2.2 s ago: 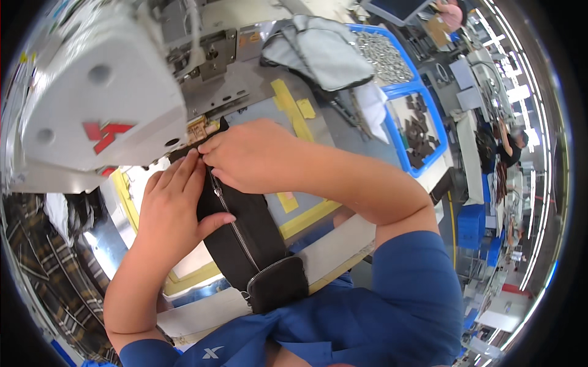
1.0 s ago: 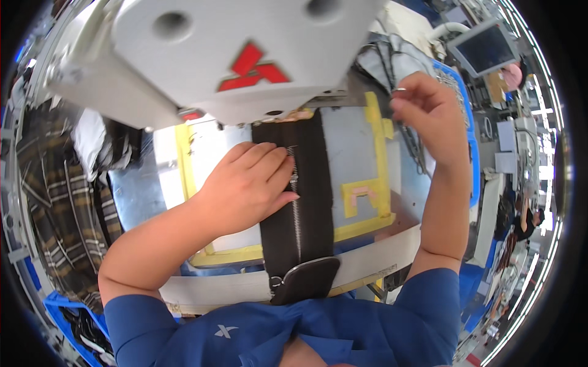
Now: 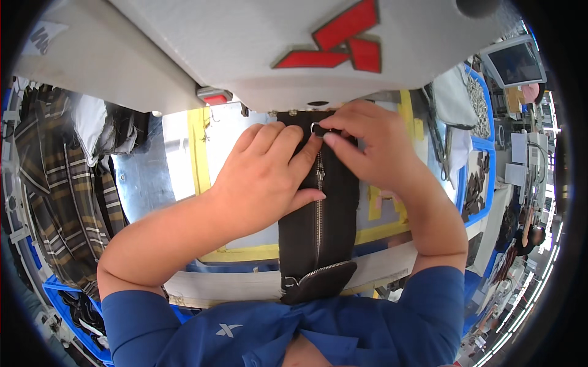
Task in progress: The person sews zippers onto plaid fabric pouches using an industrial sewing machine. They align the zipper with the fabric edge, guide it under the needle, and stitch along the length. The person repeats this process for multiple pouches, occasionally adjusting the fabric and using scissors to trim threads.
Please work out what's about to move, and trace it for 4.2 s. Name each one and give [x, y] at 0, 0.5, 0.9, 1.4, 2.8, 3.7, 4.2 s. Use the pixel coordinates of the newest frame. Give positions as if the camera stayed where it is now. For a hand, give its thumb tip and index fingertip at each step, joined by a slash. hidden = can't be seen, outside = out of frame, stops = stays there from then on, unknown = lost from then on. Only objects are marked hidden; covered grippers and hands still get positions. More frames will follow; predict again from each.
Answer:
long black zippered fabric panel: [318, 211] [320, 212] [319, 212] [319, 210] [299, 209] stops
left hand: [312, 197]/[316, 138] [314, 197]/[318, 139] [315, 195]/[321, 136] [307, 191]/[315, 138] [290, 175]/[289, 125] [299, 186]/[290, 121] [301, 210]/[284, 121]
right hand: [333, 136]/[330, 125] [328, 113]/[331, 110] [342, 139]/[332, 118] [341, 138]/[328, 119] [310, 125]/[309, 116] [306, 169]/[312, 117] [302, 178]/[310, 114]

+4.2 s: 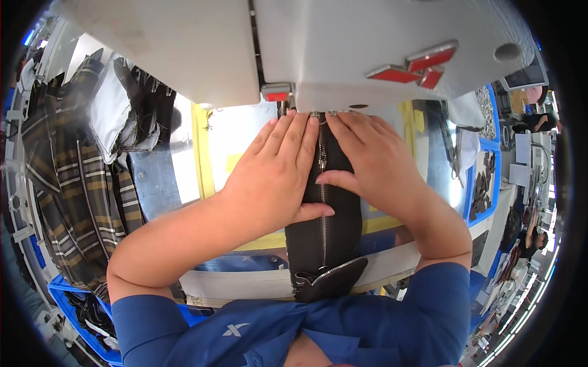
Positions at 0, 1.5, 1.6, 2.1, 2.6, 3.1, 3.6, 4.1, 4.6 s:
long black zippered fabric panel: [324, 204] [323, 215] stops
left hand: [324, 208]/[310, 121] [322, 202]/[312, 119] [323, 200]/[309, 118] [321, 200]/[310, 116] [318, 200]/[310, 112] [319, 202]/[310, 113] [315, 201]/[308, 114] [312, 201]/[307, 112] [317, 202]/[308, 113]

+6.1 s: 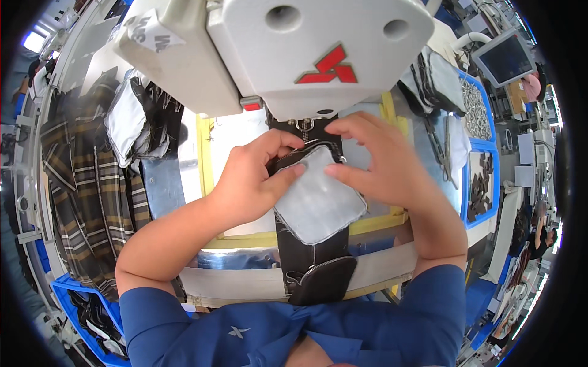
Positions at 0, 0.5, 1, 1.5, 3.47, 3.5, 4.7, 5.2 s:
long black zippered fabric panel: [313, 250] [313, 250] [313, 250] [313, 250] [313, 250] [313, 250] [314, 216] [314, 216]
small black zip pouch with white lining: [318, 195] [313, 182] [316, 178] [315, 185] [311, 185] [311, 184] [306, 158] [309, 158]
left hand: [300, 169]/[297, 147] [281, 159]/[282, 151] [281, 175]/[293, 168] [296, 178]/[299, 167] [294, 161]/[292, 156] [293, 158]/[291, 153] [269, 120]/[271, 104] [268, 119]/[269, 103]
right hand: [330, 161]/[336, 142] [331, 157]/[334, 151] [334, 178]/[330, 170] [325, 177]/[325, 170] [317, 156]/[317, 153] [316, 154]/[317, 151] [305, 112]/[314, 110] [307, 115]/[318, 112]

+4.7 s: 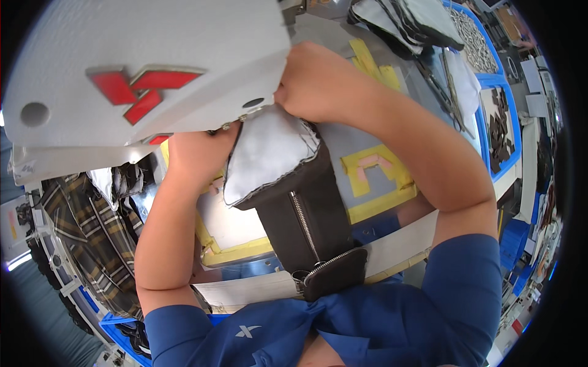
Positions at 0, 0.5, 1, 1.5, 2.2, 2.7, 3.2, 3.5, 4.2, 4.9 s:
long black zippered fabric panel: [301, 216] [301, 216] [308, 210] [309, 204] [301, 205] [301, 211] [299, 215] [285, 222] [284, 224] [291, 221]
small black zip pouch with white lining: [271, 156] [277, 153] [291, 146] [299, 140] [296, 143] [316, 141] [301, 139] [279, 139] [276, 144] [287, 143]
left hand: [235, 115]/[231, 99] [234, 115]/[229, 97] [241, 117]/[233, 96] [246, 120]/[237, 106] [238, 126]/[225, 123] [290, 188]/[299, 131] [269, 184]/[295, 131] [261, 195]/[281, 143] [268, 194]/[276, 146] [270, 192]/[296, 146]
right hand: [271, 95]/[283, 87] [275, 96]/[289, 88] [282, 88]/[302, 83] [288, 85]/[303, 82] [295, 83]/[288, 82] [304, 88]/[297, 81] [300, 85]/[292, 77] [272, 98]/[258, 79] [278, 91]/[261, 76] [285, 85]/[274, 74]

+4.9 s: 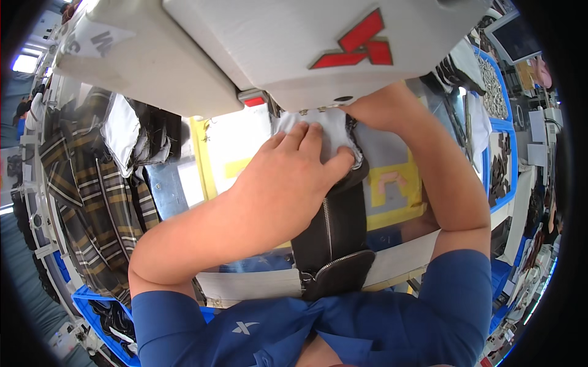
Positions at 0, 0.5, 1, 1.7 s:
long black zippered fabric panel: [329, 216] [337, 212] [346, 207] [486, 217]
small black zip pouch with white lining: [328, 145] [338, 146] [346, 139] hidden
left hand: [304, 188]/[338, 149] [315, 185]/[351, 162] [299, 183]/[304, 171] [332, 163]/[336, 128]
right hand: [335, 92]/[326, 79] [349, 97]/[343, 89] [385, 135]/[366, 119] unknown

